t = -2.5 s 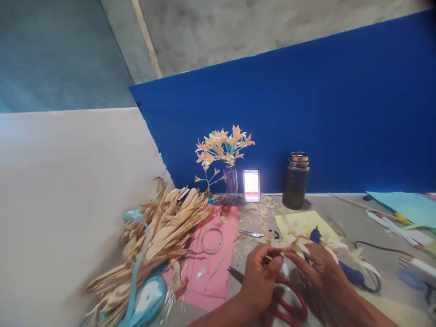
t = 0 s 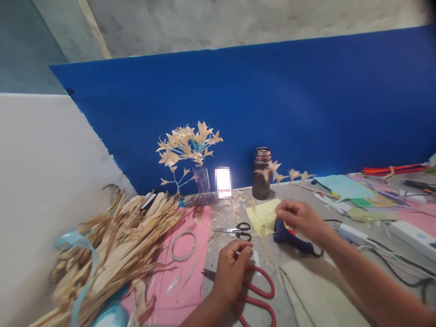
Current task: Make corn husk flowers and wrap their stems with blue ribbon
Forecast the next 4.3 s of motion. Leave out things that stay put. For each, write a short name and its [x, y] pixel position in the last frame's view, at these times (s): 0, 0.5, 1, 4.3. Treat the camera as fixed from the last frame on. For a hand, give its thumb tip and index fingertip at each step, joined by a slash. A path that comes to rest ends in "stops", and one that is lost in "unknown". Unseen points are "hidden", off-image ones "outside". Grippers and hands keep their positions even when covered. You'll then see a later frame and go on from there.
bunch of corn husk flowers: [285, 177] [292, 181] hidden [287, 191]
light blue ribbon: [93, 261] [93, 261] [93, 261] [80, 301]
left hand: [252, 247]/[254, 249] [248, 246]/[251, 249] [234, 238]/[238, 258] outside
right hand: [277, 214]/[279, 218] [292, 201]/[303, 205] unknown

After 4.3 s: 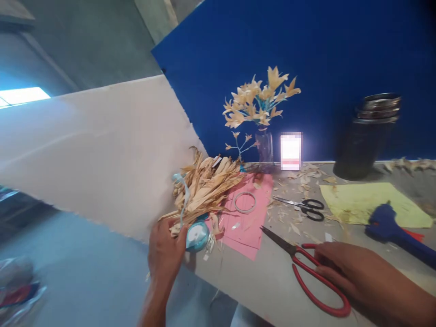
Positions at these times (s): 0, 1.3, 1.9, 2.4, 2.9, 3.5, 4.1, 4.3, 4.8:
light blue ribbon: [184, 207] outside [281, 202] [337, 238] [406, 270] [266, 205] [263, 180] [261, 178] [255, 196]
small black-handled scissors: [302, 206] [302, 206] [302, 206] [302, 206] [302, 206] [302, 206] [299, 204] [298, 205] [287, 213]
left hand: [186, 224]/[181, 222] outside [136, 213]/[122, 215] [257, 195]/[258, 181] [376, 252]/[338, 250] [259, 205]/[253, 209] [262, 191]/[255, 191] [263, 187]/[258, 188] [264, 194]/[262, 193]
right hand: [313, 264]/[320, 270] [362, 323]/[309, 292] unknown

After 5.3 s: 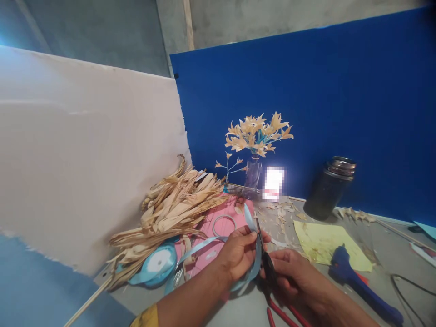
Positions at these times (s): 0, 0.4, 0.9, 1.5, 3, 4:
light blue ribbon: [253, 232] [241, 220] [246, 247] [248, 254] [251, 265] [253, 256]
small black-handled scissors: [264, 253] [271, 244] [281, 260] [283, 283] [288, 271] [292, 267]
left hand: [260, 234]/[260, 232] [252, 224]/[246, 230] [246, 222]/[253, 225] [259, 229]/[276, 237] [272, 243]/[259, 242] [255, 226]/[261, 243]
right hand: [263, 261]/[264, 277] [268, 262]/[265, 261] [273, 275]/[280, 287] [286, 305]/[297, 307] [289, 290]/[286, 308] [291, 282]/[296, 288]

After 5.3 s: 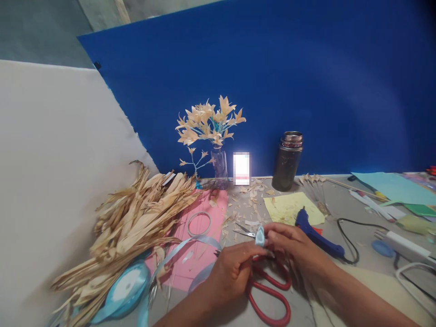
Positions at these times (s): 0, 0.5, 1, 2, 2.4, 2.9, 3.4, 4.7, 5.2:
light blue ribbon: [260, 237] [270, 248] [265, 240] [260, 261] [258, 251] [258, 240] [260, 236] [259, 245] [256, 241]
left hand: [251, 260]/[271, 257] [257, 277]/[283, 268] [259, 265]/[277, 262] [258, 244]/[255, 254] [258, 248]/[252, 251] [255, 238]/[257, 239] [265, 229]/[260, 234] [265, 229]/[258, 235] [261, 227]/[256, 234]
right hand: [264, 234]/[259, 239] [267, 231]/[268, 245] [262, 238]/[268, 246] [257, 247]/[263, 258] [263, 235]/[260, 242] [265, 244]/[261, 241] [262, 247]/[258, 234] [320, 186]/[324, 182] [317, 184]/[321, 180]

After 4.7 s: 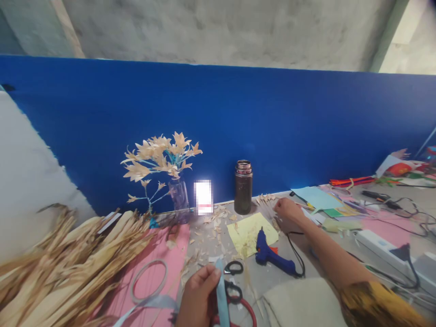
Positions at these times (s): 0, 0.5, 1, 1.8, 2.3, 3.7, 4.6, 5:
single corn husk flower: hidden [268, 193] [213, 263] [213, 259] [214, 259] [222, 264] [232, 265] [227, 268]
light blue ribbon: [221, 289] [219, 284] [215, 295] [216, 289] [216, 291] [221, 304] [225, 309] [221, 307]
left hand: [226, 266]/[221, 276] [223, 264]/[219, 275] [218, 263]/[218, 271] [214, 262]/[212, 273] [215, 262]/[213, 270] [226, 271]/[223, 284] [233, 273]/[232, 282] [228, 277]/[225, 285]
right hand: [273, 206]/[275, 202] [271, 204]/[273, 200] [232, 262]/[233, 265] [227, 280]/[229, 288] [226, 286]/[229, 293] [229, 269]/[225, 276] [227, 268]/[235, 278] [228, 275]/[232, 279]

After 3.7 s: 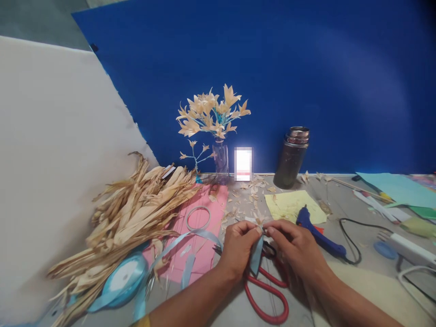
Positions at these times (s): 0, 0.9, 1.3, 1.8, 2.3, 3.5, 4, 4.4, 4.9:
single corn husk flower: [260, 223] [271, 227] [267, 227] [271, 228] [270, 227] [261, 217] [256, 217] [260, 206] [276, 194]
light blue ribbon: [257, 253] [262, 258] [258, 254] [259, 250] [265, 245] [254, 225] [251, 221] [254, 213] [187, 236]
blue hot glue gun: [315, 232] [315, 232] [315, 232] [315, 232] [315, 232] [310, 229] [322, 213] [314, 225] [333, 217]
yellow paper sheet: [292, 206] [292, 206] [292, 206] [292, 206] [292, 206] [292, 206] [297, 190] [297, 205] [299, 202]
left hand: [264, 230]/[260, 239] [273, 234]/[270, 240] [267, 235]/[263, 240] [273, 236]/[264, 245] [270, 235]/[267, 244] [254, 227]/[251, 229] [253, 222]/[247, 224] [260, 213]/[255, 217] [279, 195]/[274, 198]
right hand: [268, 229]/[261, 233] [267, 228]/[273, 238] [268, 234]/[270, 238] [269, 236]/[270, 239] [268, 234]/[272, 238] [311, 236]/[317, 235] [318, 219]/[317, 219] [315, 231]/[320, 233] [326, 218]/[326, 226]

